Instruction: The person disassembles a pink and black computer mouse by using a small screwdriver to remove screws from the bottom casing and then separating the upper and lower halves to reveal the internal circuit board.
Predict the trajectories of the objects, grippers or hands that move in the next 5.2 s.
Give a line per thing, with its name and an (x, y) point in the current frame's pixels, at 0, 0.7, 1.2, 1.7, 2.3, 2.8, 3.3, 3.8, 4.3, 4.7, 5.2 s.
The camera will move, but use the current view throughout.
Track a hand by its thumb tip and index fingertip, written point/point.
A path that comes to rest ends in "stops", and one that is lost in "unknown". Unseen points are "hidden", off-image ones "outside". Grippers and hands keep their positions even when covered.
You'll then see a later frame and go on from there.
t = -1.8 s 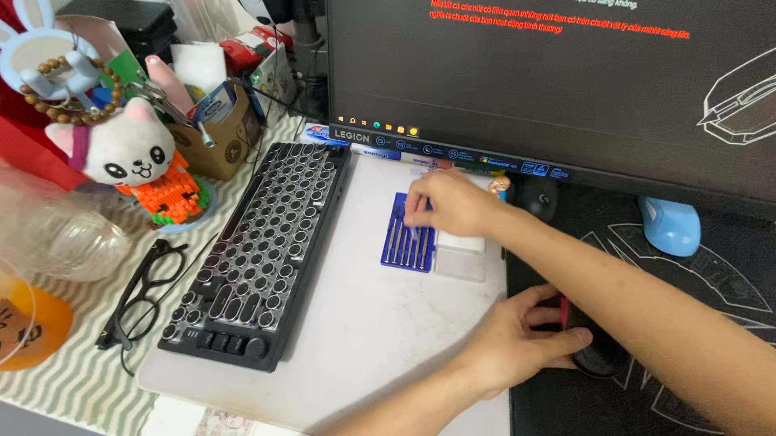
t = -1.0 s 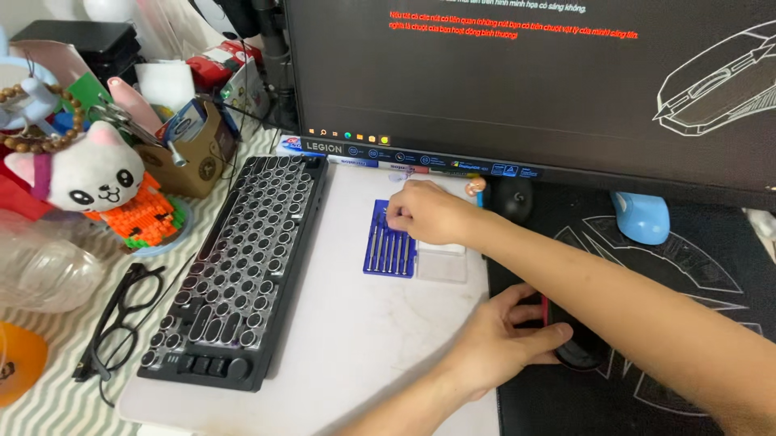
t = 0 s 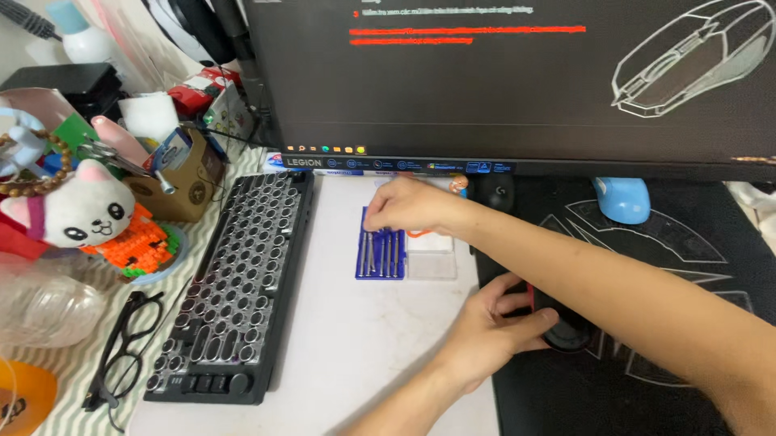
pink and black computer mouse: (560, 320) (518, 261) (520, 264) (499, 261) (507, 273) (507, 274) (506, 274) (508, 274) (513, 278) stops
small silver screwdriver: (371, 248) hidden hidden (617, 286) (592, 291) (590, 291) (588, 292) (589, 295) (585, 290) stops
curved black mouse skate: hidden (533, 314) (536, 313) (512, 312) hidden hidden hidden hidden hidden hidden hidden
wide black mouse skate: hidden (513, 232) (517, 237) (493, 231) (497, 247) (499, 248) (499, 248) (501, 248) (511, 255) (513, 256) (518, 264)
left hand: (551, 315)/(537, 275) (522, 284)/(505, 244) (528, 294)/(512, 251) (512, 291)/(502, 249) (539, 300)/(506, 256) (537, 303)/(507, 258) (535, 303)/(507, 262) (538, 303)/(508, 266) (545, 310)/(516, 268) (543, 310)/(517, 270) (544, 317)/(518, 270)
right hand: (366, 227)/(368, 226) (589, 265)/(574, 249) (582, 288)/(580, 270) (585, 291)/(583, 285) (580, 288)/(564, 291) (577, 283)/(563, 285) (578, 285)/(561, 289) (578, 290)/(561, 292) (578, 285)/(560, 295) (575, 284)/(554, 296) (582, 288)/(563, 307)

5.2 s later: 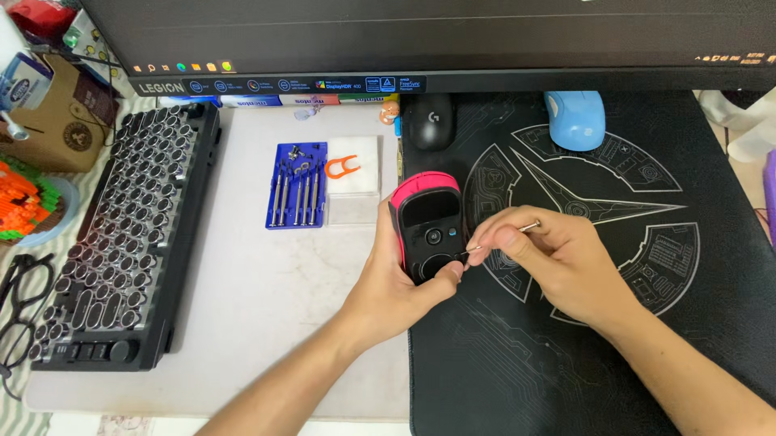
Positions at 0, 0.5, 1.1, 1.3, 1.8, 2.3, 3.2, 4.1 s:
pink and black computer mouse: (428, 229) (424, 226) (430, 223) (431, 222) (447, 231) (431, 218) (419, 210) (429, 220)
small silver screwdriver: (498, 239) (500, 248) (490, 263) (494, 269) (485, 264) (478, 263) (501, 257) (490, 269)
wide black mouse skate: (430, 207) (426, 202) (429, 194) (431, 195) (456, 216) (437, 199) (416, 185) hidden
left hand: (456, 266)/(432, 214) (453, 262)/(429, 203) (457, 277)/(436, 211) (447, 279)/(432, 201) (460, 261)/(440, 182) (444, 242)/(422, 171) (434, 233)/(409, 199) (443, 244)/(421, 173)
right hand: (496, 232)/(478, 254) (488, 244)/(478, 269) (479, 264)/(452, 238) (486, 256)/(462, 246) (493, 255)/(487, 266) (486, 254)/(477, 262) (463, 254)/(463, 242) (461, 286)/(469, 300)

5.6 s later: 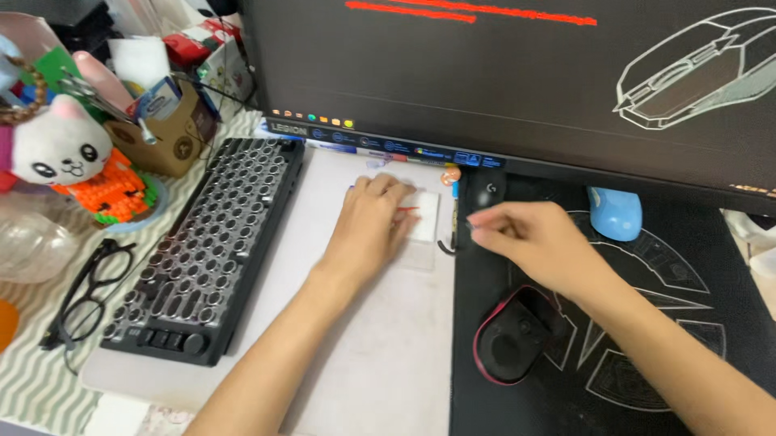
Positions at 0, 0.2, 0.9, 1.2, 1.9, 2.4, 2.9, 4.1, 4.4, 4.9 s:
pink and black computer mouse: (515, 338) (515, 338) (515, 338) (515, 338) (515, 338) (515, 338) (525, 330) (507, 311) (506, 312) (504, 304)
small silver screwdriver: hidden (449, 206) (428, 202) (430, 208) hidden hidden (618, 274) (516, 297) (513, 299) (512, 303)
curved black mouse skate: (445, 249) (443, 230) (429, 230) (428, 228) (430, 225) stops
orange keycap puller: (407, 211) (411, 212) (378, 206) (389, 226) (391, 229) (405, 246) (417, 256) stops
left hand: (407, 220)/(413, 195) (405, 223)/(413, 203) (389, 214)/(392, 204) (393, 235)/(401, 227) (394, 239)/(404, 224) (405, 257)/(416, 243) (569, 329)/(530, 265) (471, 267)/(502, 235) (470, 268)/(502, 236) (475, 273)/(491, 234)
right hand: (475, 237)/(469, 219) (448, 213)/(440, 206) (431, 209)/(427, 197) (426, 211)/(427, 206) (419, 235)/(417, 214) (519, 232)/(502, 214) (617, 266)/(614, 283) (536, 307)/(527, 301) (531, 312)/(522, 306) (524, 316)/(526, 304)

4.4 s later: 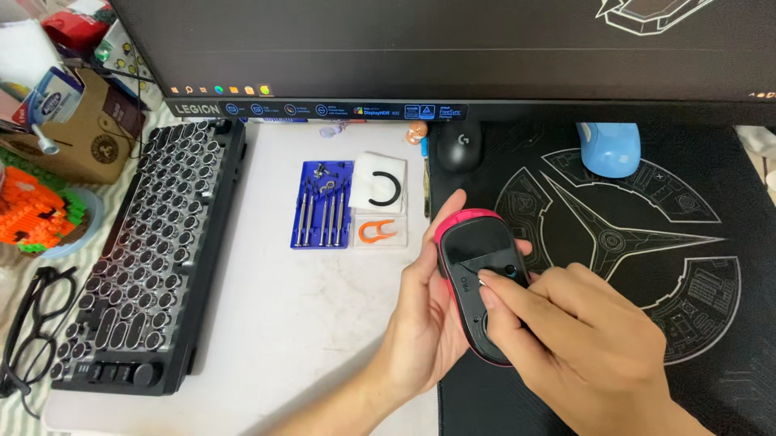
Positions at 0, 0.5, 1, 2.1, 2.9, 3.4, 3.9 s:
pink and black computer mouse: (480, 282) (476, 274) (480, 278) (476, 278) (497, 296) (482, 285) (484, 295)
small silver screwdriver: (478, 276) (477, 280) (477, 274) hidden hidden (557, 236) hidden
wide black mouse skate: (475, 237) (477, 238) (480, 240) (479, 238) (492, 255) (483, 241) hidden
left hand: (427, 244)/(465, 196) (431, 251)/(452, 197) (435, 250)/(461, 201) (456, 256)/(456, 210) (464, 278)/(467, 227) (457, 280)/(470, 207) (481, 291)/(490, 207)
right hand: (501, 288)/(489, 284) (493, 294)/(493, 281) (494, 289)/(484, 279) (496, 268)/(494, 259) (531, 241)/(533, 234) (546, 240)/(536, 224) (508, 283)/(508, 259)

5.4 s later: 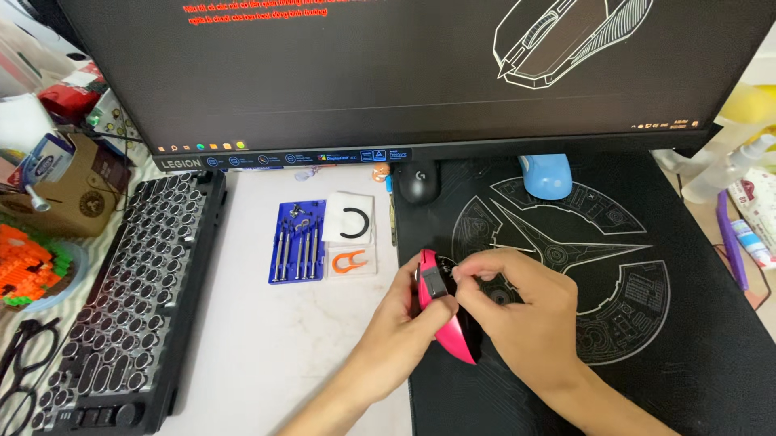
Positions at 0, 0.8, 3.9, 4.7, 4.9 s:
pink and black computer mouse: (446, 308) (428, 292) (499, 369) (501, 372) (498, 377)
wide black mouse skate: (450, 272) (506, 226) (331, 219) stops
left hand: (452, 299)/(436, 253) (413, 284)/(421, 266) (478, 408)/(508, 397) (478, 412)/(506, 399) (480, 408)/(499, 398)
right hand: (473, 278)/(461, 270) (526, 227)/(536, 215) (324, 235)/(322, 202) (326, 243)/(329, 214) (332, 235)/(326, 205)

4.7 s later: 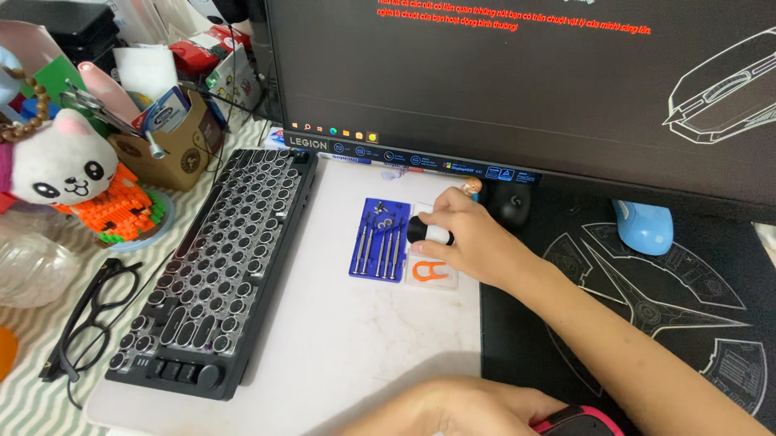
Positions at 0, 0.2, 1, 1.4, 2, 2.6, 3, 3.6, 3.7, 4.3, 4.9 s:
pink and black computer mouse: (578, 423) (579, 427) (492, 303) (492, 300) (492, 298) (433, 317) (348, 314) (355, 370) (353, 372) (347, 369) (353, 366)
small silver screwdriver: hidden hidden (594, 290) (576, 259) (594, 281) hidden hidden hidden hidden hidden hidden
curved black mouse skate: (452, 233) (452, 233) (452, 233) (452, 233) (452, 233) (452, 233) (452, 233) (465, 265) (463, 276) (460, 271) hidden
wide black mouse skate: (417, 230) (419, 228) (418, 228) (418, 228) (418, 228) (418, 228) (418, 228) (430, 260) (426, 271) (422, 277) (422, 277)
orange keycap puller: (429, 271) (429, 271) (429, 271) (429, 271) (429, 271) (429, 271) (429, 271) (437, 305) (439, 319) (438, 315) (383, 254)
blue screwdriver case with clear lid: (380, 240) (380, 240) (380, 240) (380, 240) (380, 240) (380, 240) (380, 240) (389, 267) (388, 282) stops
folded white tissue: (435, 233) (435, 233) (435, 233) (435, 233) (435, 233) (435, 233) (435, 233) (449, 259) (446, 268) (443, 267) hidden
left hand: outside outside (461, 253)/(524, 277) (465, 250)/(525, 278) (453, 247)/(522, 284) (378, 268)/(456, 280) (299, 281)/(360, 270) (297, 330)/(383, 335) (293, 334)/(380, 336) (286, 334)/(372, 330) (293, 330)/(376, 324)
right hand: (417, 248)/(420, 219) (430, 242)/(424, 210) (601, 297)/(609, 297) (575, 274)/(572, 261) (574, 283)/(580, 278) (495, 283)/(497, 277) (438, 282)/(440, 275) (462, 331)/(453, 332) (466, 341)/(453, 342) (452, 328)/(451, 322) (397, 264)/(394, 258)

